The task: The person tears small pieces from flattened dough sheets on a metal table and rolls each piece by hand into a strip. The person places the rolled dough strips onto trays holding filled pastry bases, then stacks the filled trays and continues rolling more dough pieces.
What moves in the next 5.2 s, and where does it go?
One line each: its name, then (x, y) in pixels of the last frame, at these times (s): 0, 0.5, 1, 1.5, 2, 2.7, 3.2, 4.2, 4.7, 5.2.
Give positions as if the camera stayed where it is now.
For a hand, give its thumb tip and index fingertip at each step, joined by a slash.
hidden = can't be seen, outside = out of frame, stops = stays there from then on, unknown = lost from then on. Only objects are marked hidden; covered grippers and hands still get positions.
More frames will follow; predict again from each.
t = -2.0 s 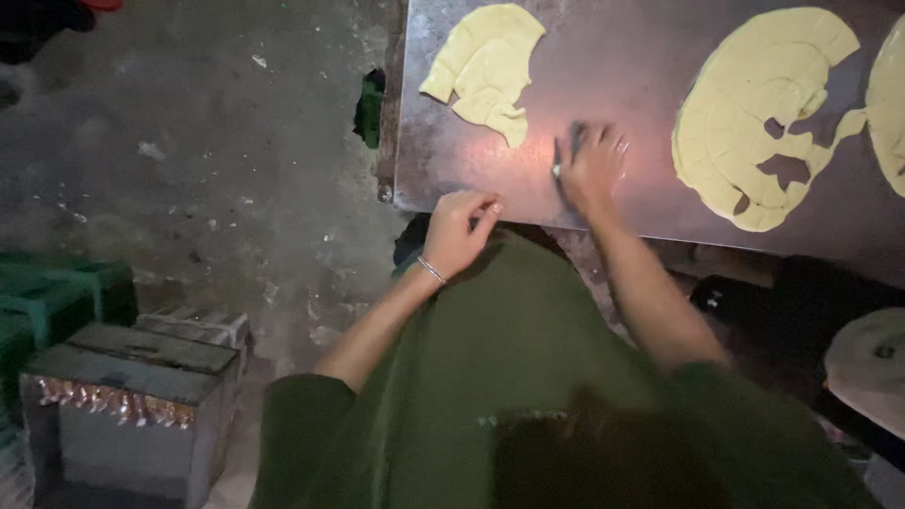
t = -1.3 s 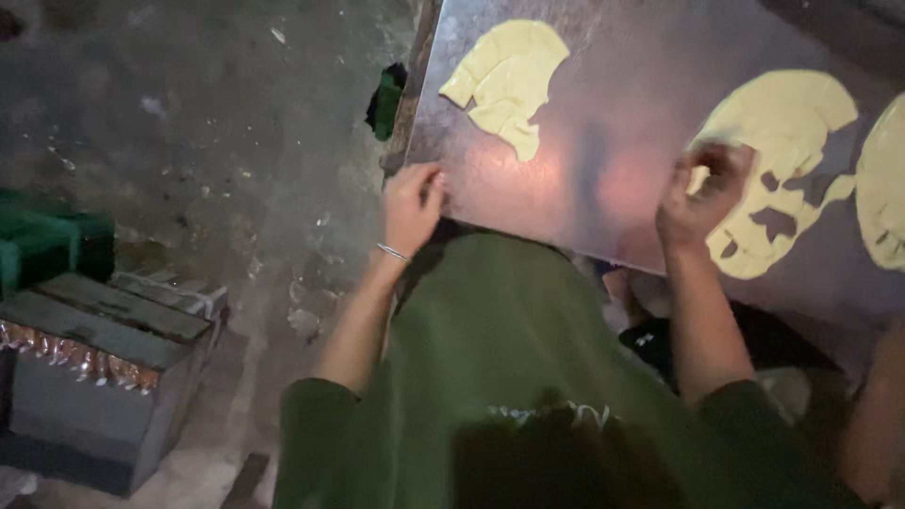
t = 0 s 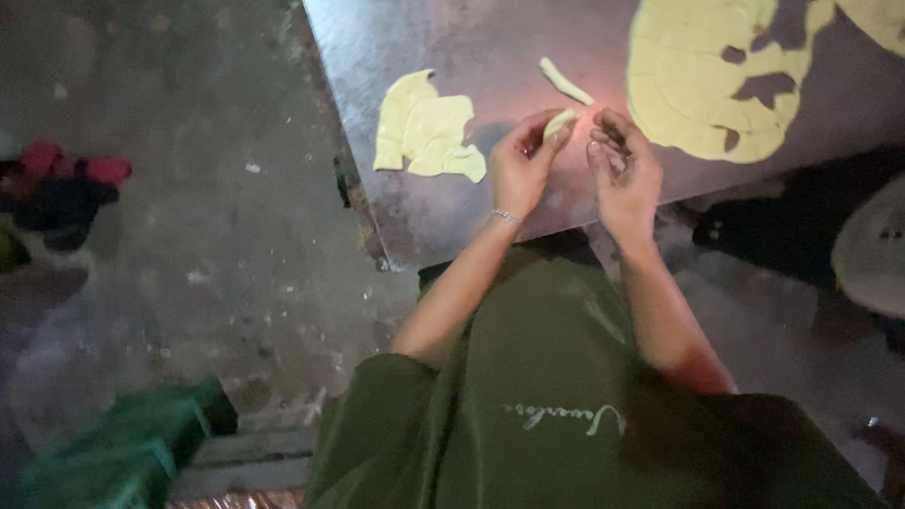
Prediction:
rolled dough strip: (566, 82) (566, 82) (566, 82) (566, 82) (566, 82) (566, 82) (566, 82) (554, 161) outside hidden
rolled dough strip: (560, 123) (633, 126) (615, 123) (565, 173) (542, 146) (528, 166) (520, 178) (544, 173) outside hidden
left hand: (565, 132)/(563, 111) (625, 120)/(624, 107) (622, 107)/(604, 103) (538, 162)/(537, 179) (507, 133)/(509, 129) (529, 221)/(528, 198) (517, 177)/(512, 166) (514, 187)/(521, 167) (423, 270)/(410, 264) (397, 334)/(390, 338)
right hand: (593, 147)/(603, 121) (626, 142)/(630, 128) (624, 139)/(604, 137) (584, 127)/(568, 167) (527, 211)/(531, 178) (514, 141)/(514, 128) (506, 168)/(506, 134) (563, 172)/(562, 150) outside outside

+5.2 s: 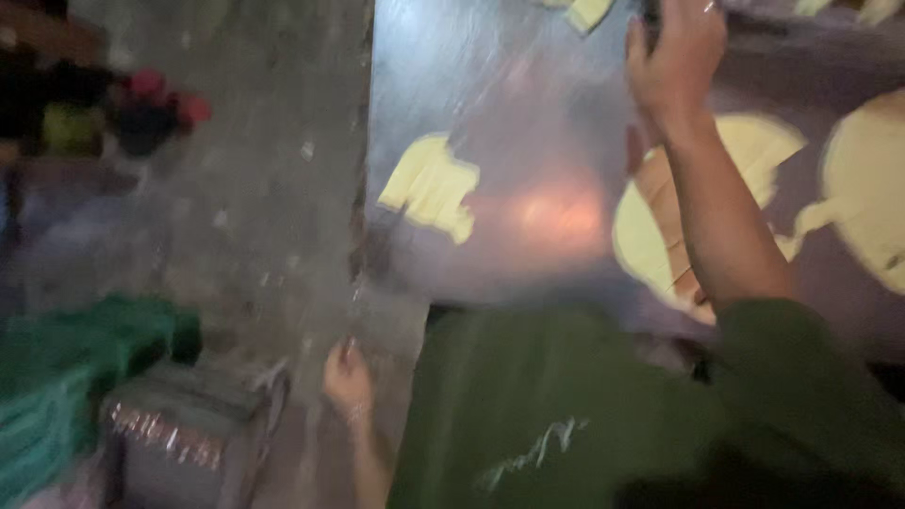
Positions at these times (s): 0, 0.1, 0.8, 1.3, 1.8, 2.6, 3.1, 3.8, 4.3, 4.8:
rolled dough strip: hidden hidden (464, 232) (506, 274) (585, 256) (578, 255) (522, 275) (554, 223) (549, 241) (544, 233)
left hand: (349, 344)/(343, 345) (357, 310)/(353, 306) (419, 215)/(421, 200) (471, 228)/(477, 220) (572, 257)/(575, 241) (572, 229)/(562, 229) (512, 241)/(505, 261) (536, 264)/(542, 225) (537, 297)/(543, 254) (476, 310)/(476, 303)
right hand: (602, 81)/(606, 57) (543, 156)/(544, 130) (457, 234)/(469, 220) (506, 287)/(511, 266) (584, 270)/(595, 245) (576, 264)/(564, 248) (571, 237)/(547, 263) (547, 265)/(551, 242) (556, 254)/(558, 235) (545, 214)/(567, 204)

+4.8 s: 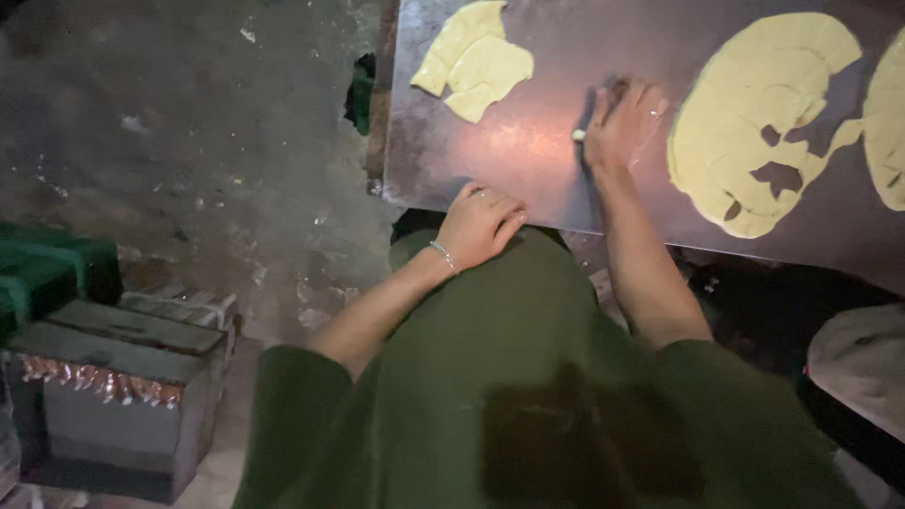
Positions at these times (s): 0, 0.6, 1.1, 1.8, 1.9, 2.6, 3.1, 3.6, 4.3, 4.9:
rolled dough strip: (583, 136) (589, 145) (622, 72) stops
rolled dough strip: hidden hidden hidden outside outside (599, 144) (606, 142) (614, 145) (582, 139) (558, 154)
left hand: (522, 219)/(520, 211) (471, 182)/(469, 175) (458, 181)/(453, 173) (516, 96)/(478, 31) (527, 93)/(509, 45) (587, 131)/(594, 122) (618, 131)/(611, 135) (616, 163)/(591, 173) (538, 116)/(540, 122) (550, 211)/(562, 168)
right hand: (588, 113)/(611, 103) (593, 157)/(604, 139) (620, 81)/(624, 51) outside outside (602, 155)/(602, 141) (594, 153)/(592, 140) (622, 126)/(591, 156) (545, 200)/(560, 162) (572, 153)/(578, 132)

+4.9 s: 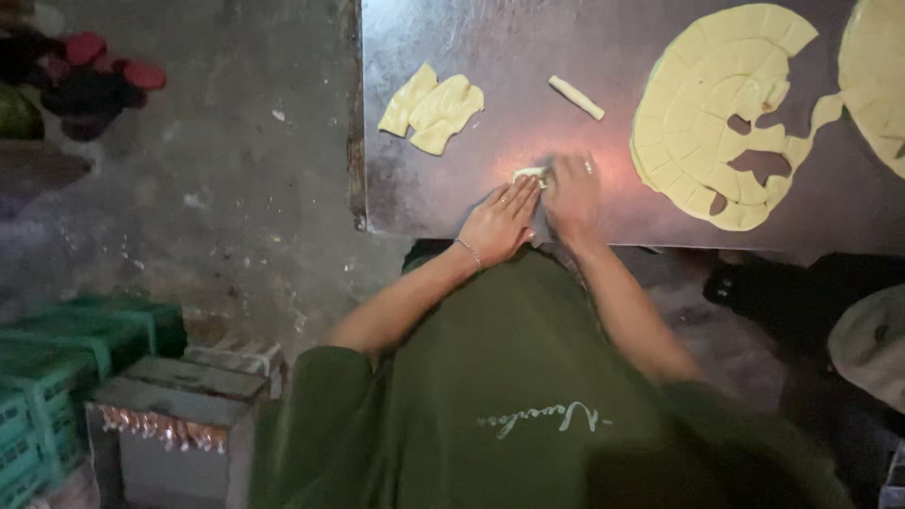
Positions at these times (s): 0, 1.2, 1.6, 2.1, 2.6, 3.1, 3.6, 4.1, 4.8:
rolled dough strip: (575, 98) (590, 105) (530, 180) (634, 65) outside outside outside hidden hidden
rolled dough strip: (530, 175) (541, 182) (530, 189) (623, 78) outside outside outside hidden hidden
metal baking tray of paired dough strips: outside outside outside outside outside outside outside outside (568, 45)
left hand: (532, 230)/(536, 188) (573, 86)/(592, 75) (500, 201)/(513, 177) (454, 204)/(443, 188) (452, 224)/(447, 217) (512, 80)/(510, 74) outside outside (413, 191)/(403, 184)
right hand: (546, 173)/(548, 153) (597, 118)/(605, 106) (554, 194)/(553, 179) (637, 81)/(638, 43) unknown

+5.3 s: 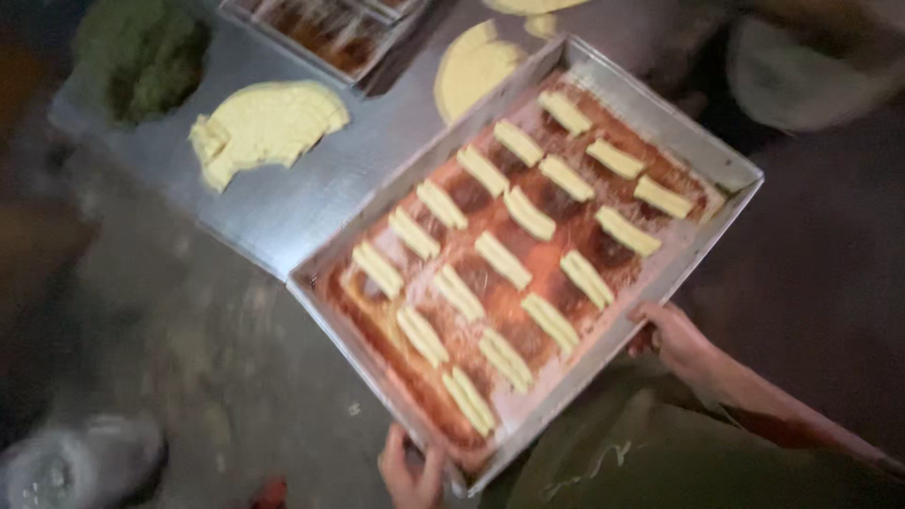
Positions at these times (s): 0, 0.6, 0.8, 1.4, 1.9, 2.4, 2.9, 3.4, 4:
metal baking tray of paired dough strips: (520, 254) (804, 316) outside outside outside outside outside outside outside
left hand: (435, 433)/(423, 423) (678, 317)/(658, 308) (771, 297)/(759, 286) outside outside outside outside outside outside
right hand: (632, 308)/(626, 323) (820, 434)/(795, 425) (873, 453)/(858, 451) outside outside outside outside outside outside

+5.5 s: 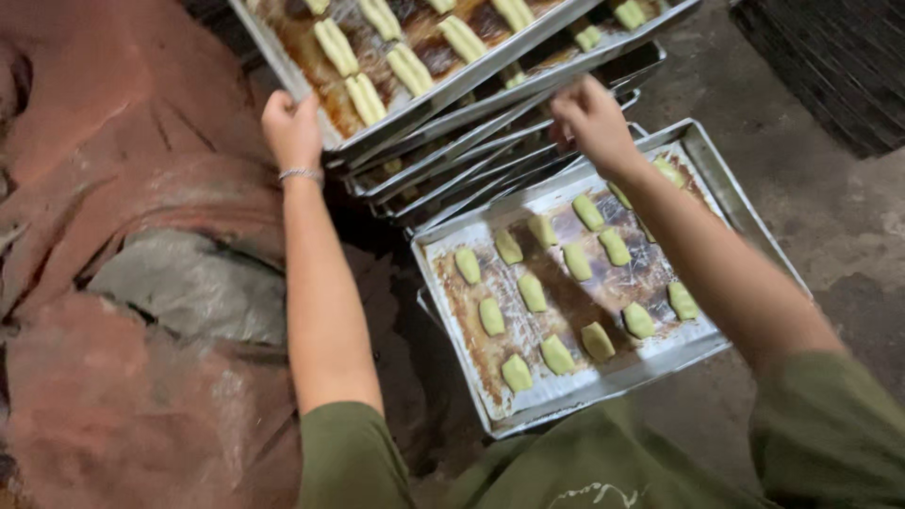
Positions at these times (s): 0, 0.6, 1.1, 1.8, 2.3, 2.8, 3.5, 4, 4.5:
metal baking tray of paired dough strips: (410, 35) (391, 88) (381, 60) (379, 66) (397, 48) (390, 58) hidden hidden hidden
left hand: (311, 87)/(300, 107) (312, 124)/(308, 126) (319, 123)/(327, 124) (302, 96)/(311, 104) (286, 88)/(306, 127) (308, 95)/(323, 120) (466, 462)/(470, 475) outside outside
right hand: (555, 105)/(560, 108) (671, 301)/(667, 297) (686, 345)/(680, 340) (657, 366)/(653, 362) (664, 300)/(657, 294) (656, 336)/(649, 331) (627, 341)/(622, 339) outside outside

